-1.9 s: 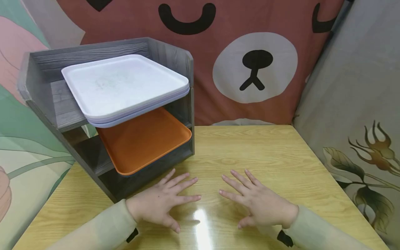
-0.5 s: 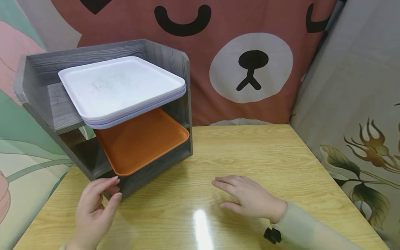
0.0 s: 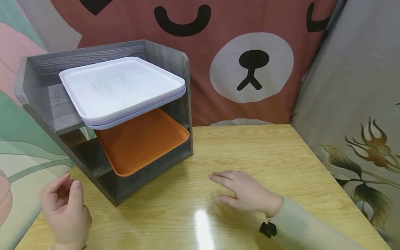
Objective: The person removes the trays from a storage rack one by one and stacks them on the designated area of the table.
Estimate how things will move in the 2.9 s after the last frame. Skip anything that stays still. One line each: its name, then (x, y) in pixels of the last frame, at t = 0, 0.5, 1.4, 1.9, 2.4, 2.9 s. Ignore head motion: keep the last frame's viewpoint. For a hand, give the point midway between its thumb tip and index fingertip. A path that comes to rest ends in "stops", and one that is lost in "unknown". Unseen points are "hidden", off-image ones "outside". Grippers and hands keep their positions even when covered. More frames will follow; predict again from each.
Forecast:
left hand: (75, 179) (76, 169) (85, 166) stops
right hand: (215, 188) (214, 172) (210, 152) (201, 130) (191, 83) (175, 81)

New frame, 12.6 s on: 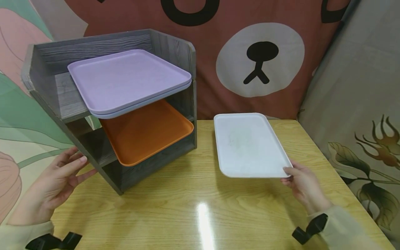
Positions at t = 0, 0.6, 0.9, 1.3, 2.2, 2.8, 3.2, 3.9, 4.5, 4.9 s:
white tray: (248, 142) (243, 150) (242, 153) (241, 154) (240, 155) stops
right hand: (284, 163) (281, 170) (278, 173) (276, 176) (279, 178) (277, 181) (277, 182) (277, 182) (279, 179) (279, 166)

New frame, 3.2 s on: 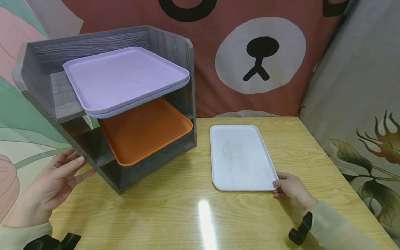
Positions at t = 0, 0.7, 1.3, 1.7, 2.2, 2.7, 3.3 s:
right hand: (277, 180) (278, 180) (280, 177) (280, 164) (264, 145) (247, 124) (228, 91)

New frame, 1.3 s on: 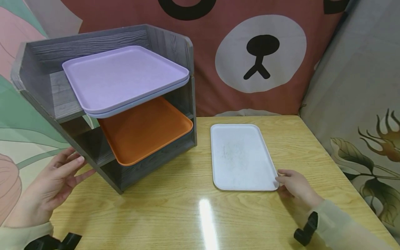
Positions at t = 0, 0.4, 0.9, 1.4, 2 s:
right hand: (280, 176) (280, 163) (265, 144) (248, 123) (228, 90)

